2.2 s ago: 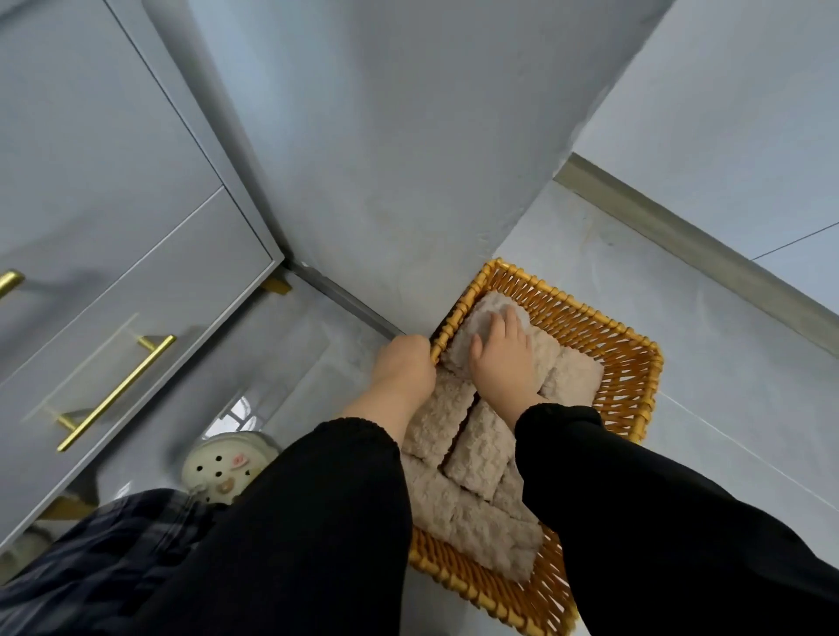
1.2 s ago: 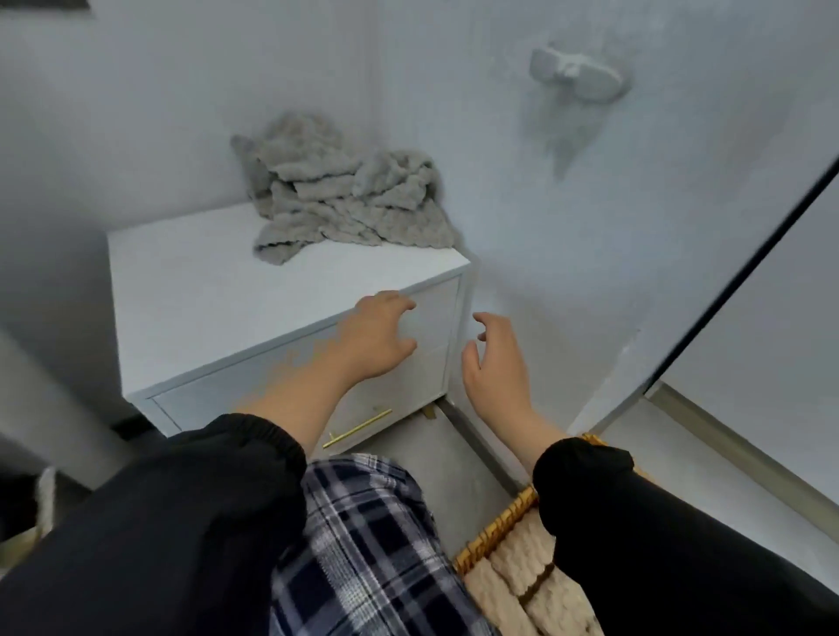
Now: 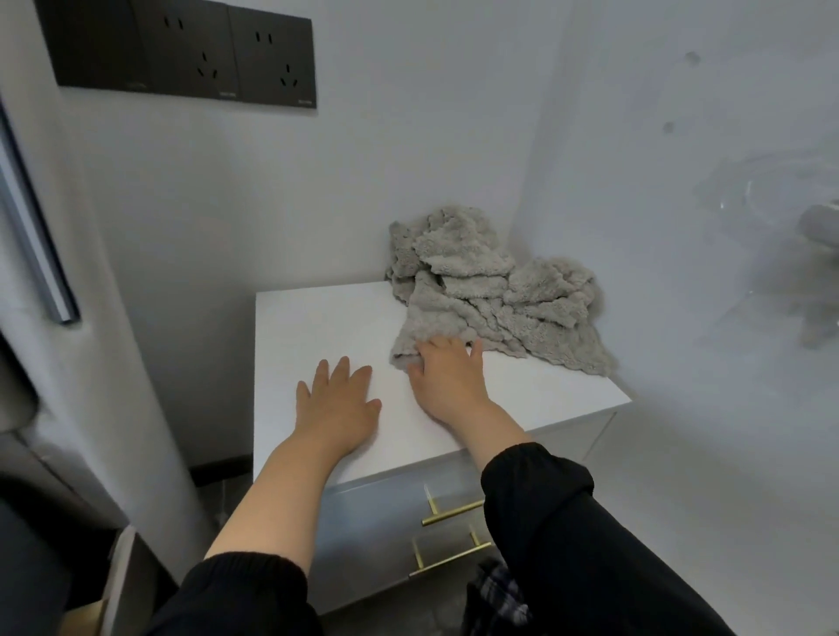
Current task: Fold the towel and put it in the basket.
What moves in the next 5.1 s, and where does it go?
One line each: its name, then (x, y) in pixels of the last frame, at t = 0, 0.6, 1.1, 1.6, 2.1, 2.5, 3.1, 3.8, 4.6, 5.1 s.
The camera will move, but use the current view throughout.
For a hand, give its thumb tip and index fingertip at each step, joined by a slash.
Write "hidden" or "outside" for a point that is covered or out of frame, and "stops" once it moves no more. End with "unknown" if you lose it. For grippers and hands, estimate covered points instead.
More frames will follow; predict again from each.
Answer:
grey textured towel: (430, 325) (434, 341) (403, 332) (400, 388) (415, 371) (449, 379) (448, 428) (453, 418) (428, 426) (433, 383)
left hand: (370, 392)/(365, 359) (422, 396)/(402, 361) (359, 319)/(360, 308) (379, 314)/(375, 319) (398, 312)/(410, 313) (368, 308)/(388, 305) (378, 345)/(356, 350) (354, 330)/(362, 338) (319, 344)/(336, 344) (329, 317)/(335, 321)
right hand: (416, 357)/(418, 347) (464, 373)/(469, 349) (497, 347)/(512, 319) (423, 348)/(422, 383) (416, 418)/(429, 344) (470, 359)/(460, 350) (458, 409)/(450, 374) (539, 324)/(522, 327) (540, 347)/(522, 352) (523, 323)/(521, 322)

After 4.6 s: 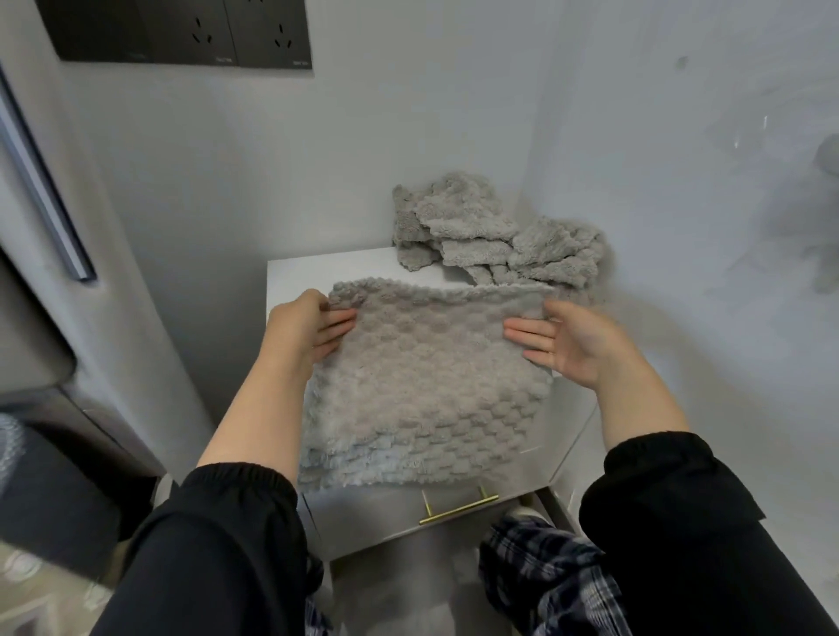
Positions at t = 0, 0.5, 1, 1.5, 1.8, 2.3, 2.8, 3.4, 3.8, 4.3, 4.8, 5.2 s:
grey textured towel: (430, 383) (434, 342) (437, 357) (433, 361) (436, 360) (436, 363) (479, 425) (465, 418) (453, 409) (462, 410) (468, 413) (446, 417)
left hand: (322, 305)/(338, 305) (331, 279)/(336, 283) (328, 331)/(340, 312) (310, 369)/(340, 357) (304, 357)/(341, 341) (418, 371)/(422, 344) (455, 358)/(440, 379) (434, 331)/(449, 339) (414, 314)/(435, 317) (416, 311)/(439, 317) (455, 360)/(450, 343) (407, 341)/(399, 352)
right hand: (540, 304)/(523, 310) (523, 281)/(520, 279) (535, 338)/(534, 330) (531, 393)/(538, 384) (531, 388)/(545, 377) (523, 391)/(537, 399) (542, 340)/(537, 325) (523, 349)/(502, 297) (511, 325)/(516, 304) (528, 305)/(533, 305) (500, 351)/(497, 341) (493, 345)/(547, 354)

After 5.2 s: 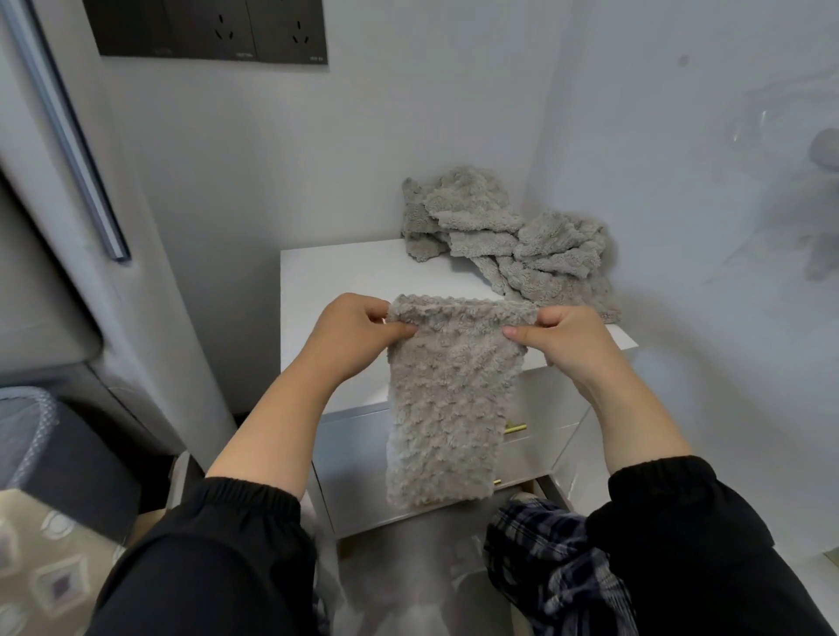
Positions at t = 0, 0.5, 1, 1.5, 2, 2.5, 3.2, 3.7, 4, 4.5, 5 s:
grey textured towel: (452, 396) (448, 379) (444, 375) (445, 380) (443, 381) (442, 377) (445, 349) (445, 356) (444, 356) (446, 333) (447, 326)
left hand: (416, 324)/(409, 335) (376, 272)/(384, 303) (395, 316)/(399, 305) (393, 321)/(393, 334) (409, 340)/(389, 294) (399, 330)/(401, 320) (390, 316)/(403, 307) (401, 318)/(399, 328) (404, 335)/(397, 305) (396, 320)/(403, 304) (404, 295)/(406, 315)
right hand: (498, 330)/(549, 338) (503, 273)/(493, 292) (482, 316)/(478, 305) (482, 333)/(476, 326) (479, 342)/(479, 301) (487, 342)/(501, 326) (493, 318)/(480, 302) (481, 317)/(486, 336) (477, 337)/(484, 299) (487, 319)/(477, 298) (479, 307)/(487, 325)

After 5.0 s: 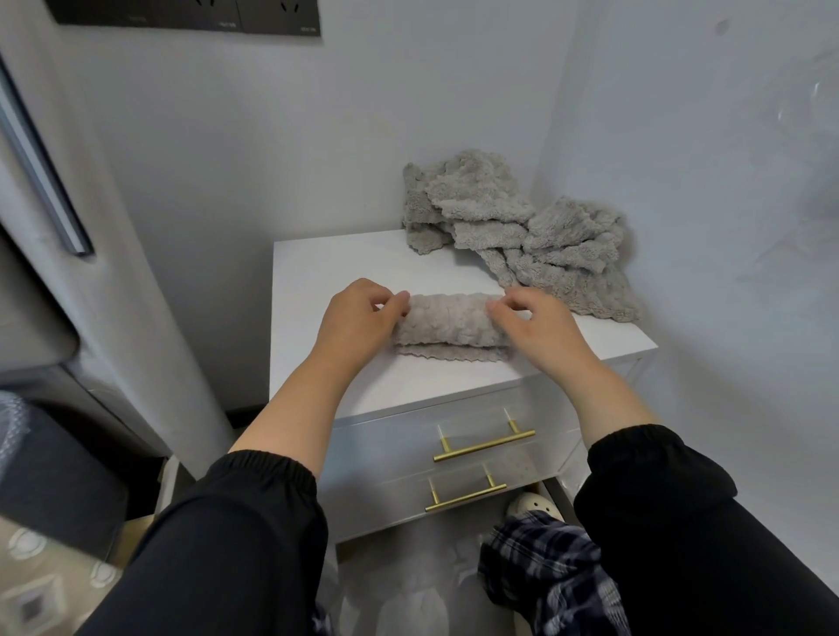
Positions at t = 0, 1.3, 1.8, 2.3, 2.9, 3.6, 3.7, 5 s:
grey textured towel: (451, 325) (482, 310) (749, 413) outside outside outside outside outside
left hand: (404, 292)/(406, 313) (461, 318)/(451, 295) (681, 409)/(674, 381) (824, 630)/(799, 599) outside outside outside outside/(714, 601)
right hand: (486, 305)/(494, 324) (516, 296)/(502, 293) (762, 379)/(753, 392) outside outside outside outside outside

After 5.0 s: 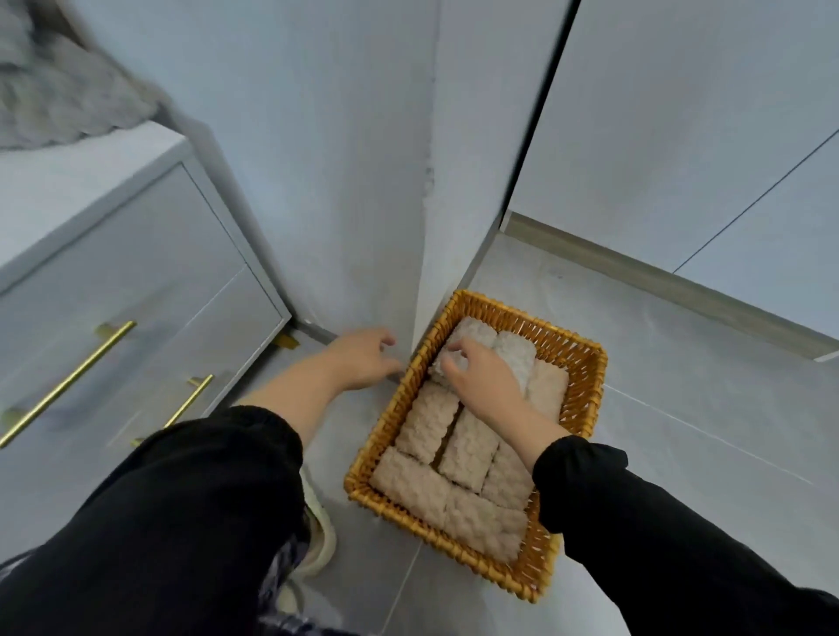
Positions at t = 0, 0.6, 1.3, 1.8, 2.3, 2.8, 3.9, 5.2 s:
left hand: (402, 360)/(394, 338) (16, 290)/(10, 238) outside outside outside outside outside outside
right hand: (443, 351)/(447, 343) (138, 227)/(147, 200) outside outside unknown

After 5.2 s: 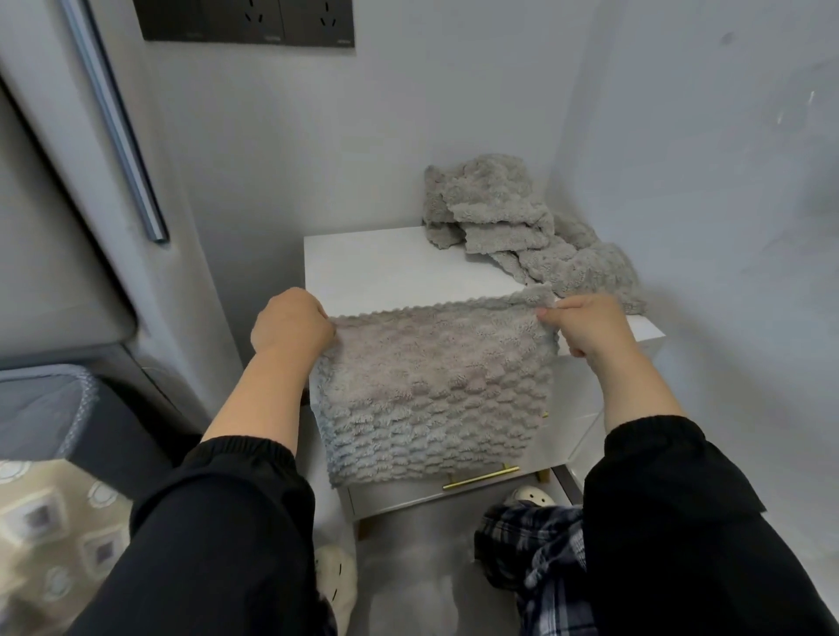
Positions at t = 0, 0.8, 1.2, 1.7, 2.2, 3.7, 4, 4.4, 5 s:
grey textured towel: (434, 388) (462, 325) (458, 284) (477, 314) (485, 316) (488, 315) (503, 335) (496, 362) (490, 368)
left hand: (321, 324)/(322, 336) (348, 249)/(354, 240) (362, 239)/(352, 195) (382, 307)/(386, 298) (381, 315)/(399, 306) (474, 347)/(457, 327) (479, 307)/(458, 296) (485, 335)/(498, 305) (459, 271)/(460, 295)
right hand: (538, 312)/(547, 324) (555, 255)/(550, 250) (556, 226)/(551, 212) (569, 303)/(567, 292) (587, 315)/(580, 308) (573, 311)/(584, 316) (549, 287)/(541, 267) (537, 314)/(539, 288) (525, 295)/(522, 290)

